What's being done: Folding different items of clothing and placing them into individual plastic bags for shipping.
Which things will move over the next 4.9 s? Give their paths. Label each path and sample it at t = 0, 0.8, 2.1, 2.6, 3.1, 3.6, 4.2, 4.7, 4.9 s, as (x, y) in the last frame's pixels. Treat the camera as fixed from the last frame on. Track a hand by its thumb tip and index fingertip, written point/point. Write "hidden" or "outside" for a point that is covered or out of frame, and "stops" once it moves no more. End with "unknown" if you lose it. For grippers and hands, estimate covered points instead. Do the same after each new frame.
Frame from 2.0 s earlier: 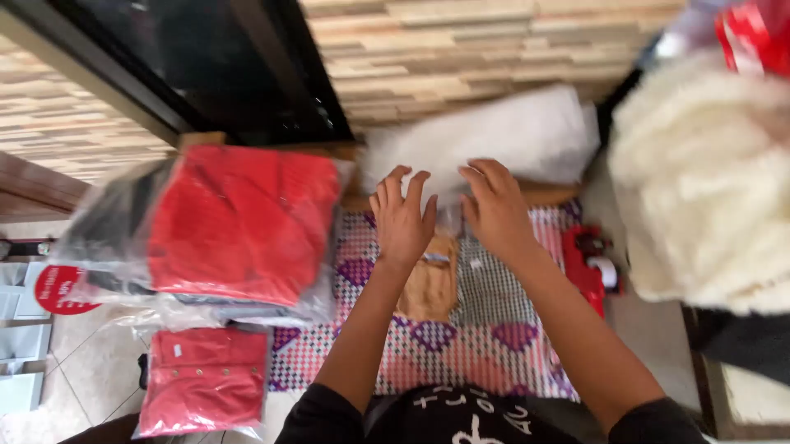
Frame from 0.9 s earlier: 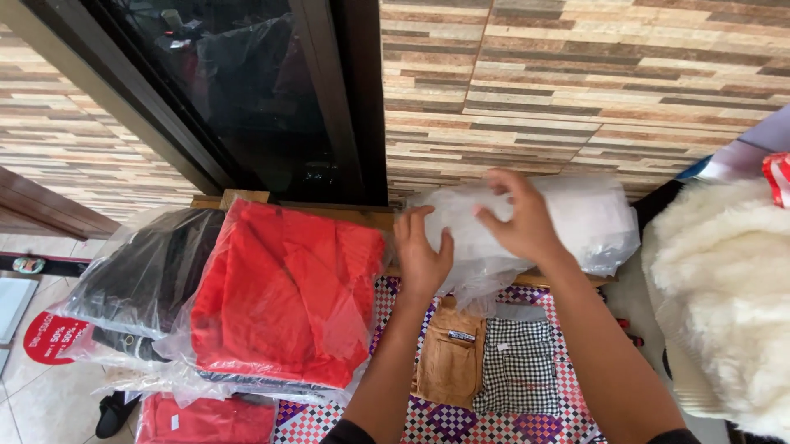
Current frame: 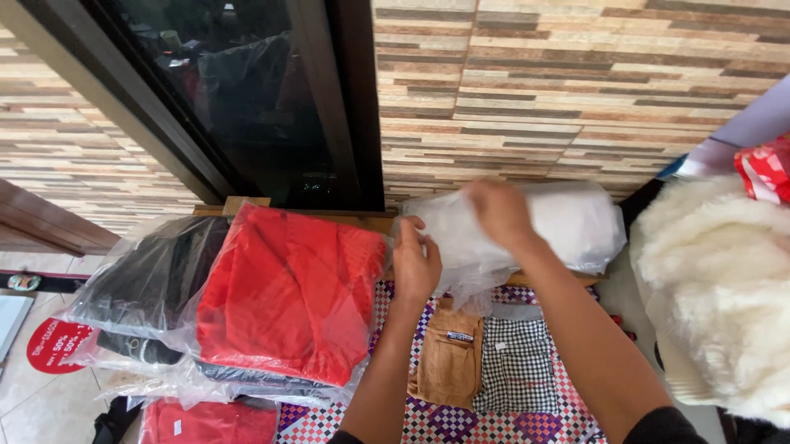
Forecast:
clear plastic bag: (475, 228) (489, 210) (517, 246) (524, 282) (487, 355) (485, 376) (468, 373) (472, 374) (471, 378)
black-and-white checkered garment: (516, 360) (516, 360) (516, 360) (516, 360) (516, 360) (516, 360) (557, 369) (596, 390) (609, 391)
left hand: (426, 241)/(421, 229) (413, 229)/(416, 220) (507, 261)/(510, 230) (479, 306)/(455, 286) (439, 441)/(445, 427) outside/(463, 420) outside/(475, 401) outside outside
right hand: (472, 197)/(467, 195) (509, 159)/(502, 154) (610, 234)/(606, 228) (579, 365)/(574, 358) outside/(539, 441) (552, 376)/(564, 368) (549, 372)/(565, 353) (598, 409)/(628, 381) (610, 413)/(640, 386)

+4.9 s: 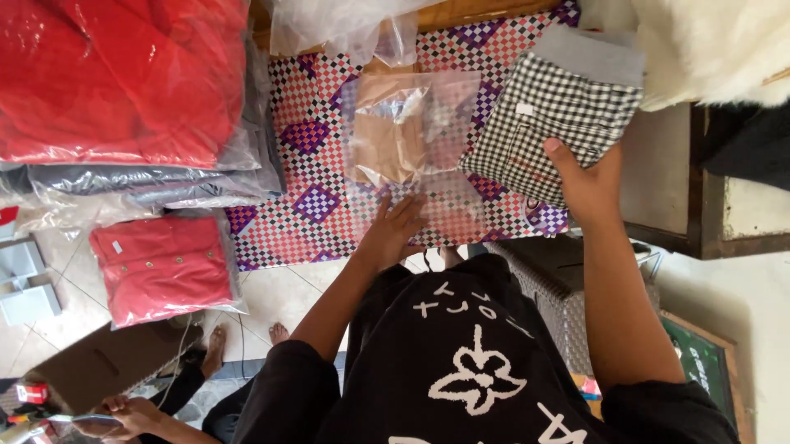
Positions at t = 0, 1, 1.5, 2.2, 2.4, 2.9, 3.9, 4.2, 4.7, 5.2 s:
clear plastic bag: (416, 148) (406, 143) (397, 148) (408, 130) (406, 131) (404, 128) (410, 125) (420, 156) (440, 152) (485, 154)
black-and-white checkered garment: (555, 120) (485, 211) (495, 211) (499, 226) (501, 228) (496, 238) (449, 242) (447, 245) (452, 233) (487, 231)
left hand: (425, 249)/(427, 221) (382, 242)/(399, 231) (371, 212)/(373, 206) (408, 218)/(411, 214) (409, 191)/(410, 185) (412, 173)/(407, 172) (428, 225)/(437, 205) (440, 258)/(448, 222) (411, 204)/(408, 197) (456, 199)/(441, 188)
right hand: (550, 143)/(593, 103) (486, 210)/(537, 187) (498, 210)/(550, 186) (498, 232)/(525, 224) (500, 231)/(526, 234) (499, 254)/(520, 216) (467, 224)/(473, 214) (447, 234)/(461, 212) (465, 226)/(477, 205) (495, 259)/(501, 222)

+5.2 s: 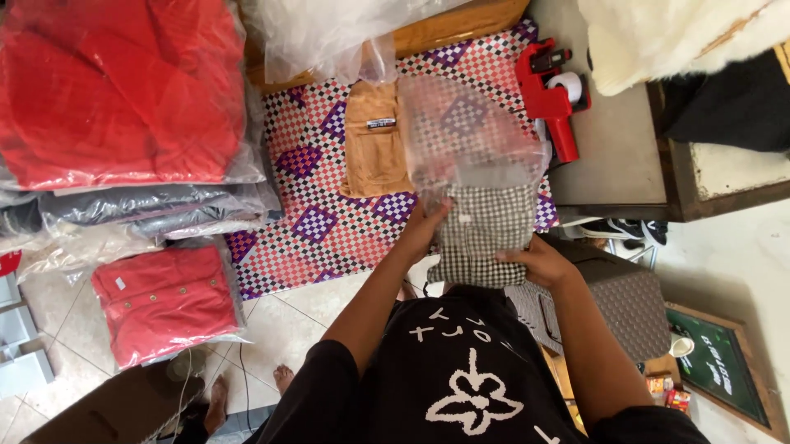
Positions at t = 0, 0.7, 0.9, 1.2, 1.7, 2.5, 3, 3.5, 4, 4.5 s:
clear plastic bag: (473, 154) (479, 150) (474, 156) (470, 154) (471, 152) (471, 146) (469, 137) (459, 135) (450, 128) (450, 128)
black-and-white checkered garment: (485, 226) (485, 219) (484, 208) (479, 204) (476, 197) (475, 174) (480, 151) (459, 132) (461, 118) (461, 118)
left hand: (451, 198)/(436, 194) (419, 201)/(426, 204) (415, 214)/(420, 220) (441, 210)/(422, 199) (469, 197)/(435, 183) (453, 207)/(438, 192) (431, 211)/(435, 211) (427, 223)/(433, 227) (360, 182)/(354, 181) (376, 174)/(367, 155)
right hand: (497, 255)/(497, 221) (498, 244)/(491, 216) (499, 231)/(496, 208) (488, 220)/(495, 208) (494, 230)/(494, 208) (489, 228)/(509, 208) (477, 203)/(474, 211) (464, 185)/(460, 186) (503, 212)/(496, 210) (373, 164)/(389, 135)

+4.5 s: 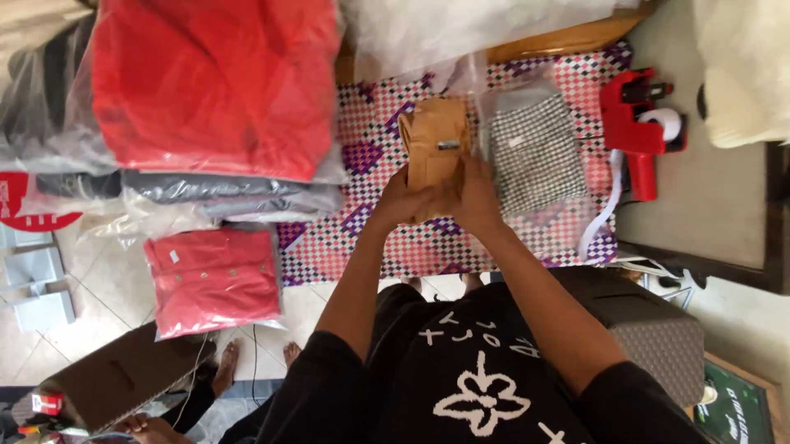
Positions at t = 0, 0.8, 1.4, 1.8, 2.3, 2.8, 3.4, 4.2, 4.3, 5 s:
clear plastic bag: (525, 160) (525, 160) (525, 160) (525, 160) (525, 160) (518, 162) (526, 166) (515, 171) (514, 170) (489, 168)
folded tan garment: (437, 155) (547, 258) (557, 232) (539, 238) (577, 225) (597, 235) (555, 273) (502, 208) (499, 206) (481, 187)
left hand: (443, 190)/(433, 167) (542, 262)/(524, 223) (516, 248)/(522, 226) (534, 257)/(505, 205) (584, 246)/(561, 201) (504, 261)/(499, 237) (503, 240)/(506, 240) (522, 261)/(518, 255) (522, 262)/(519, 256) (446, 211)/(458, 201)
right hand: (439, 178)/(460, 150) (563, 263)/(585, 248) (693, 259)/(594, 217) (556, 259)/(552, 224) (534, 275)/(570, 236) (580, 261)/(607, 236) (576, 304)/(566, 268) (505, 253)/(517, 244) (503, 251)/(514, 247) (501, 185)/(480, 219)

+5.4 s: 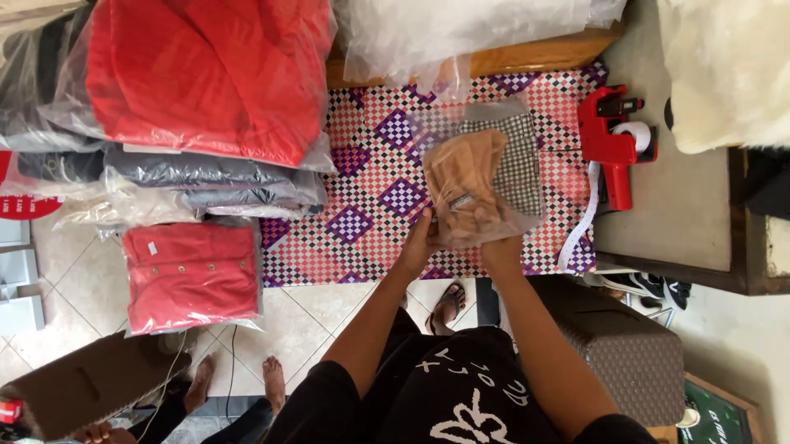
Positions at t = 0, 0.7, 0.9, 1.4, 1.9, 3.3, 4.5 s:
folded tan garment: (465, 185) (463, 177) (459, 179) (460, 167) (463, 174) (457, 170) (462, 162)
left hand: (428, 205)/(443, 206) (457, 192)/(448, 192) (461, 198)/(445, 197) (469, 195)/(458, 206) (434, 163)/(428, 175) (450, 159)/(426, 150) (444, 175)/(431, 161)
right hand: (478, 221)/(483, 211) (477, 200)/(462, 203) (465, 206)/(462, 198) (444, 198)/(448, 180) (449, 192)/(451, 156) (469, 199)/(459, 177) (475, 194)/(459, 178)

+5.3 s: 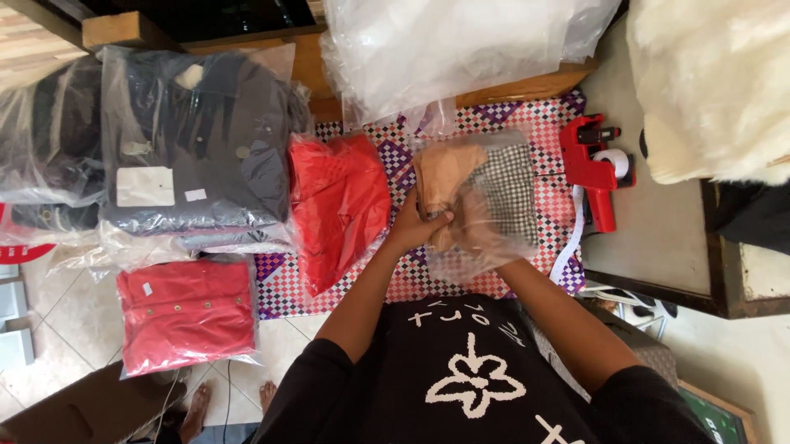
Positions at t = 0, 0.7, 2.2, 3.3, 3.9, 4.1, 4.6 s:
clear plastic bag: (475, 203) (475, 202) (463, 223) (459, 224) (455, 212) (455, 227) (481, 219)
black-and-white checkered garment: (504, 187) (504, 187) (460, 189) (464, 196) (435, 200) (436, 222) (469, 229)
folded tan garment: (444, 187) (447, 192) (465, 252) (450, 255) (459, 237) (468, 252) (522, 228)
left hand: (456, 212)/(421, 184) (449, 187)/(461, 156) (471, 239)/(469, 204) (479, 192)/(481, 158) (456, 168)/(439, 156) (457, 203)/(444, 172) (435, 196)/(423, 201)
right hand: (450, 230)/(458, 194) (450, 225)/(459, 180) (506, 190)/(492, 193) (531, 246)/(524, 253) (525, 213)/(529, 214) (524, 208)/(525, 207) (575, 198)/(571, 197)

